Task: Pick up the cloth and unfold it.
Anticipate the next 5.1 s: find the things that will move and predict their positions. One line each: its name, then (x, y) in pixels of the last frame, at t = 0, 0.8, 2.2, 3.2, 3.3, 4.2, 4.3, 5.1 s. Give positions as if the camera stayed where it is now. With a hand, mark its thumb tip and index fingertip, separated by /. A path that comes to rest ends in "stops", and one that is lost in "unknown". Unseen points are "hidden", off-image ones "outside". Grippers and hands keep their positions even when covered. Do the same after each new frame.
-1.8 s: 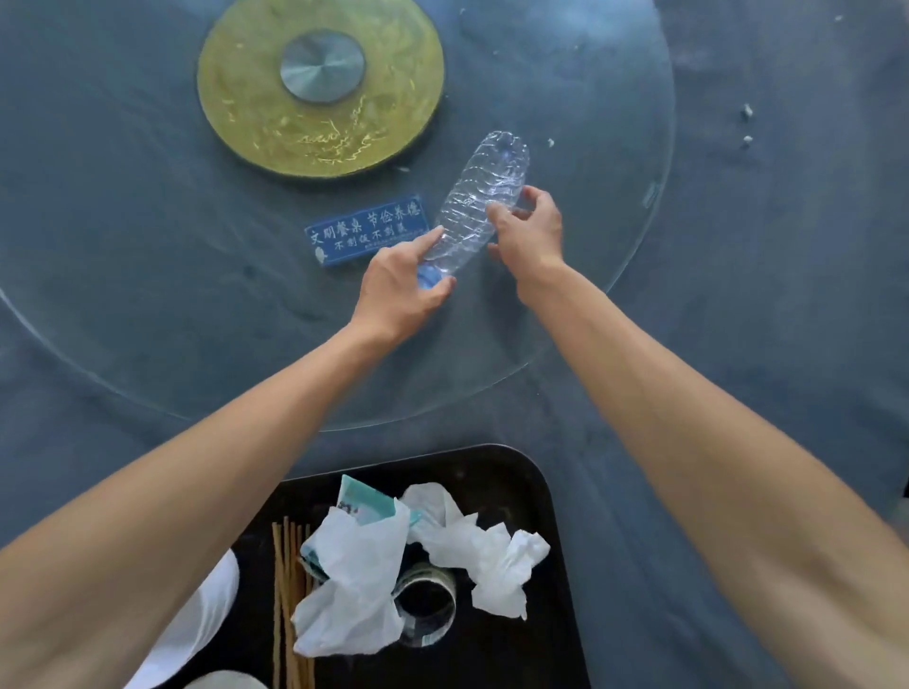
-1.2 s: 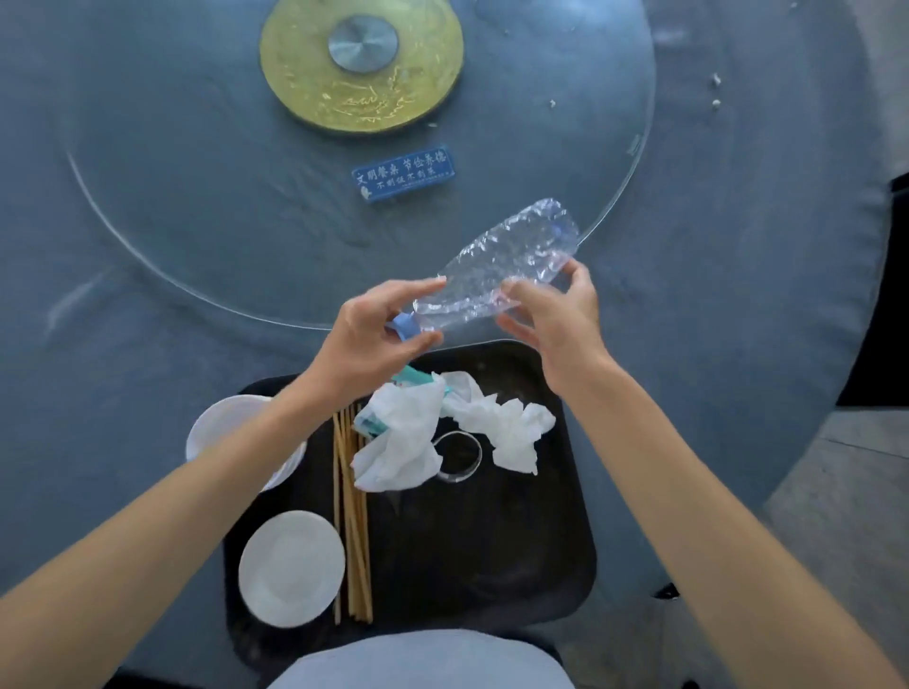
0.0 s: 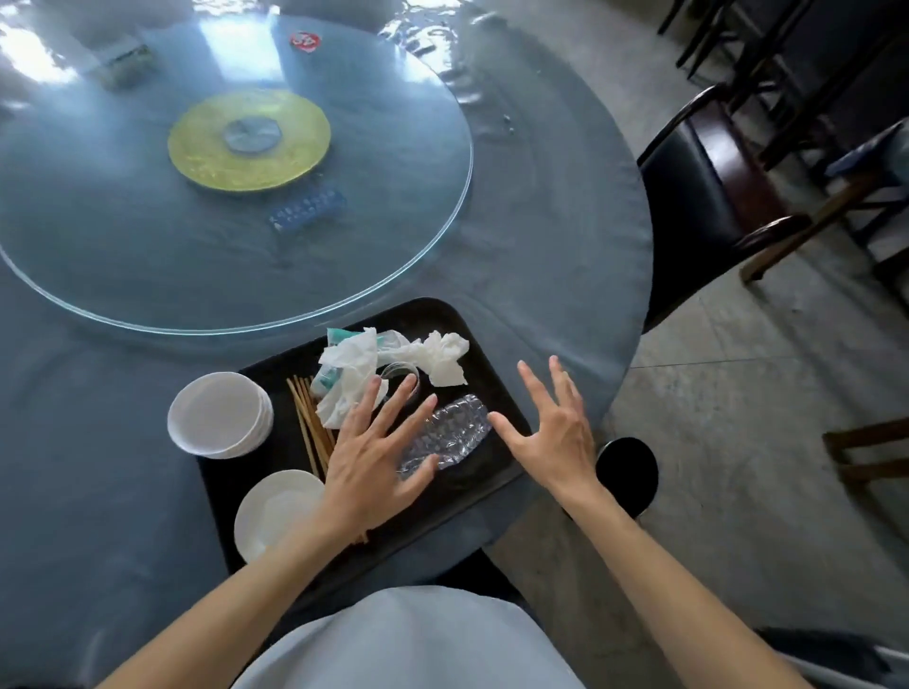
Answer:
left hand: (437, 456)/(432, 395) outside outside unknown
right hand: (492, 414)/(523, 362) outside unknown

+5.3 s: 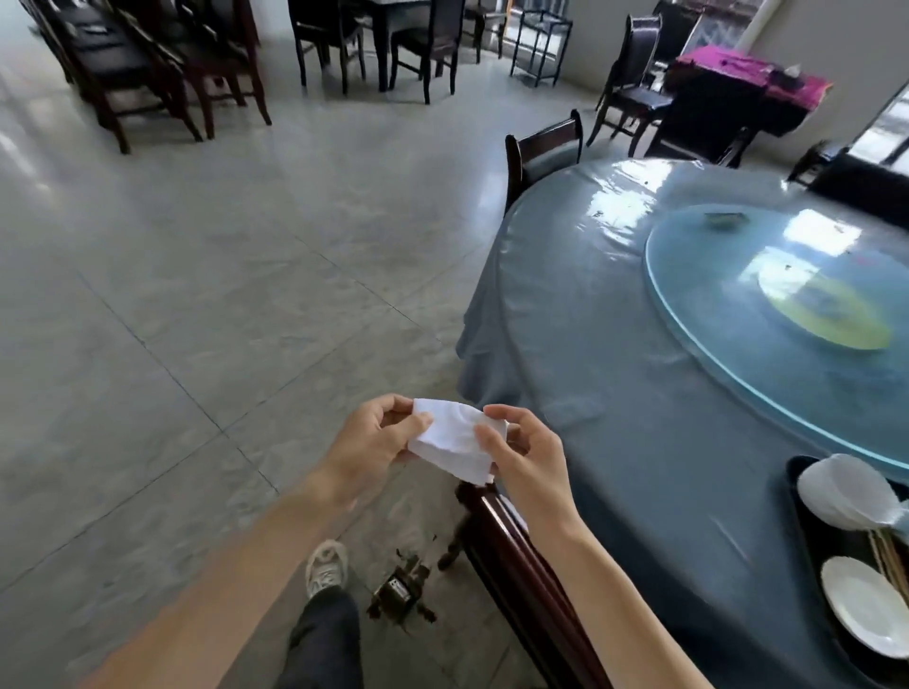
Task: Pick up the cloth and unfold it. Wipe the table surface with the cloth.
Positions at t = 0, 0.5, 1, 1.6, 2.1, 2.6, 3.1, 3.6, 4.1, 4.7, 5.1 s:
white cloth: (454, 438) (458, 331) (586, 310) (585, 345) (586, 335) (587, 321) (564, 321) (566, 321) (574, 302) (591, 254) (590, 255)
left hand: (426, 416)/(429, 416) (443, 317)/(446, 317) (574, 296)/(580, 292) (555, 353)/(566, 351) (564, 335)/(572, 334) (569, 304)/(573, 314) (525, 289)/(525, 289) (525, 304)/(540, 297) (542, 309)/(544, 297) (566, 235)/(568, 236) (544, 245)/(552, 253)
right hand: (481, 429)/(481, 416) (484, 328)/(488, 320) (596, 324)/(620, 316) (565, 367)/(575, 363) (569, 348)/(575, 340) (576, 334)/(584, 332) (568, 360)/(581, 358) (547, 349)/(566, 345) (628, 286)/(622, 284) (705, 253)/(698, 246) (674, 316)/(667, 305)

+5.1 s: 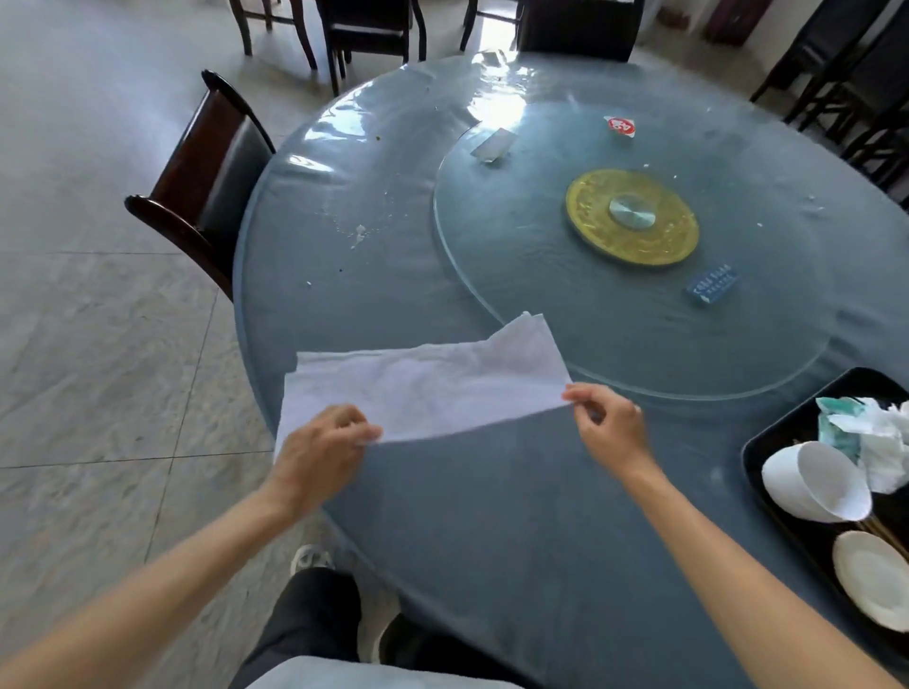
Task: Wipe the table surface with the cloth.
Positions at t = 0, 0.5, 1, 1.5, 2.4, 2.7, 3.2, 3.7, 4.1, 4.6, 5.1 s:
white cloth: (426, 391) (438, 453) (441, 459) (417, 425) (343, 273) (336, 225) (338, 173) (339, 164) (348, 144) (369, 121) (374, 119)
left hand: (356, 441)/(375, 436) (409, 485)/(413, 470) (443, 507)/(451, 459) (427, 467)/(426, 418) (349, 301)/(350, 260) (336, 250)/(343, 213) (333, 193)/(344, 163) (330, 182)/(348, 154) (337, 161)/(359, 136) (355, 133)/(384, 117) (362, 128)/(390, 111)
right hand: (582, 411)/(566, 401) (547, 470)/(538, 452) (469, 492)/(458, 451) (442, 460)/(432, 415) (356, 300)/(355, 265) (345, 250)/(347, 219) (342, 194)/(346, 169) (339, 189)/(349, 162) (345, 167)/(362, 145) (361, 139)/(384, 125) (366, 139)/(390, 122)

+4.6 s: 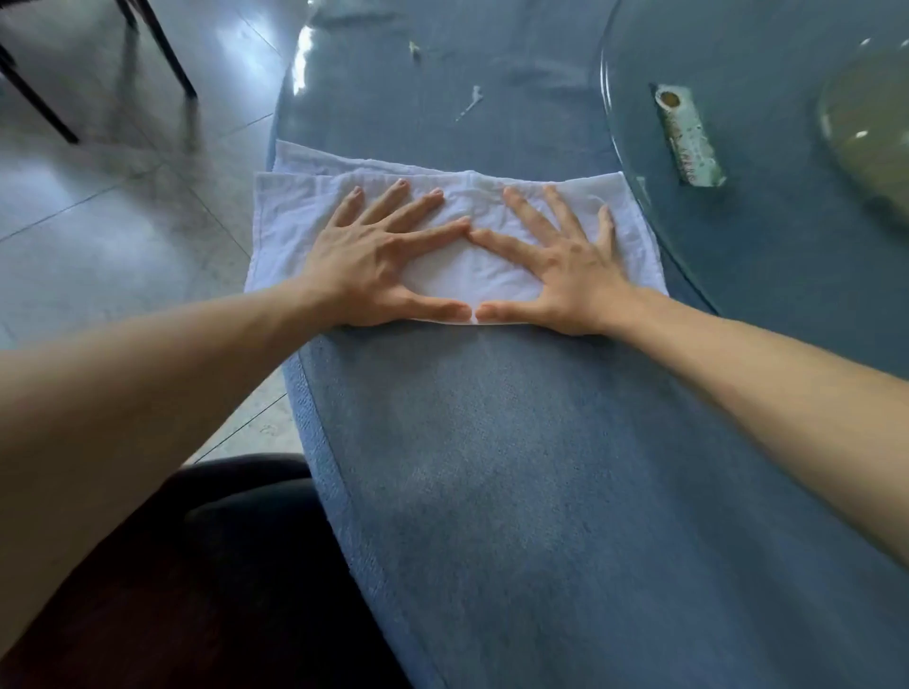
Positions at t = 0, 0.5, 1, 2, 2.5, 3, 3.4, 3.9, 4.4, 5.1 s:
white cloth: (457, 244) (447, 225) (446, 189) outside outside outside outside outside outside outside
left hand: (469, 306)/(469, 209) (472, 279)/(467, 183) (457, 243)/(459, 147) (443, 13)/outside outside outside outside outside outside outside
right hand: (483, 307)/(474, 226) (473, 292)/(473, 207) (461, 254)/(466, 174) (449, 31)/outside outside outside outside outside outside outside

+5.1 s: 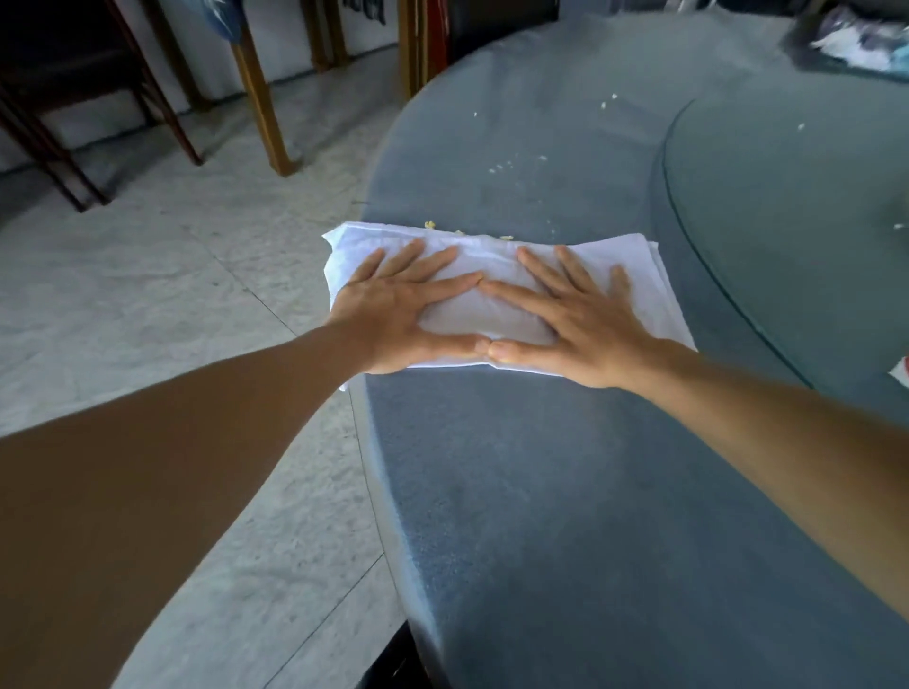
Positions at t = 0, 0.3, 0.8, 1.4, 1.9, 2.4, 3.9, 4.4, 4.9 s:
white cloth: (500, 298) (486, 256) (486, 188) (509, 123) (553, 85) (589, 58) (689, 26) (702, 25) (705, 27)
left hand: (484, 344)/(481, 267) (472, 294)/(473, 229) (467, 205)/(488, 167) (497, 132)/(527, 113) (541, 93)/(570, 80) (583, 67)/(608, 54) (676, 25)/(711, 28) (692, 21)/(729, 27) (695, 22)/(728, 29)
right hand: (495, 346)/(487, 278) (477, 296)/(475, 240) (474, 214)/(488, 175) (501, 138)/(526, 117) (543, 95)/(568, 80) (583, 61)/(606, 56) (676, 24)/(706, 24) (689, 25)/(721, 23) (692, 26)/(725, 28)

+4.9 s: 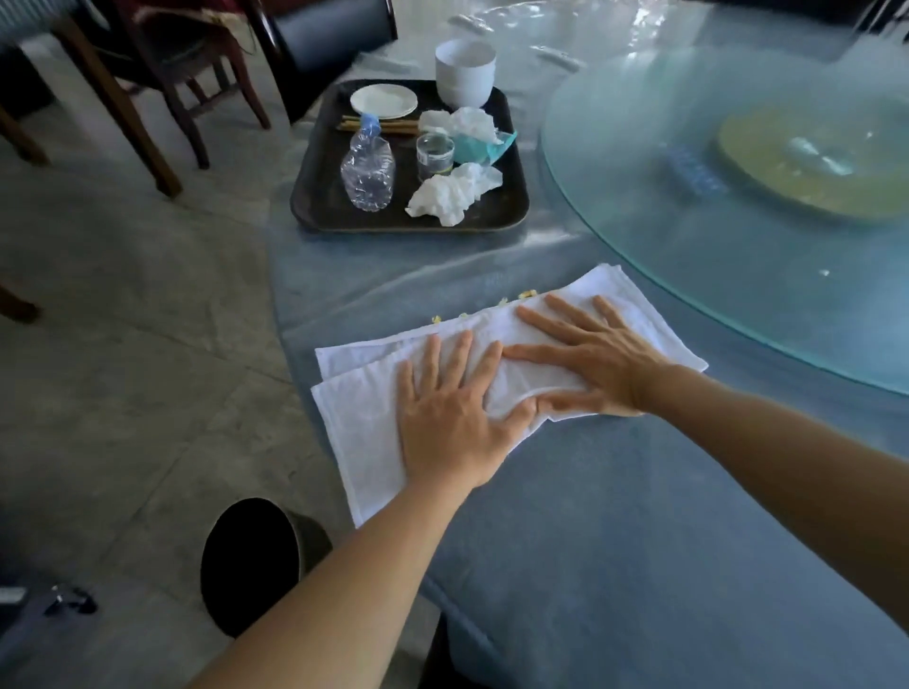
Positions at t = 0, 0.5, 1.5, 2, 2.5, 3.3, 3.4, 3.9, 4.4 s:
white cloth: (497, 376) (490, 370) (512, 376) (510, 392) (505, 388) (566, 280) (588, 244) (665, 257) (777, 165)
left hand: (537, 395)/(493, 337) (533, 396)/(490, 344) (519, 440)/(491, 383) (484, 385)/(489, 371) (508, 355)/(486, 319) (534, 196)/(525, 193) (541, 170)/(535, 170) (584, 189)/(568, 117) (723, 110)/(741, 96)
right hand: (535, 401)/(504, 342) (531, 402)/(504, 342) (533, 406)/(514, 351) (551, 436)/(578, 385) (557, 431)/(556, 436) (752, 333)/(801, 321) (750, 358)/(827, 307) (878, 320)/outside outside

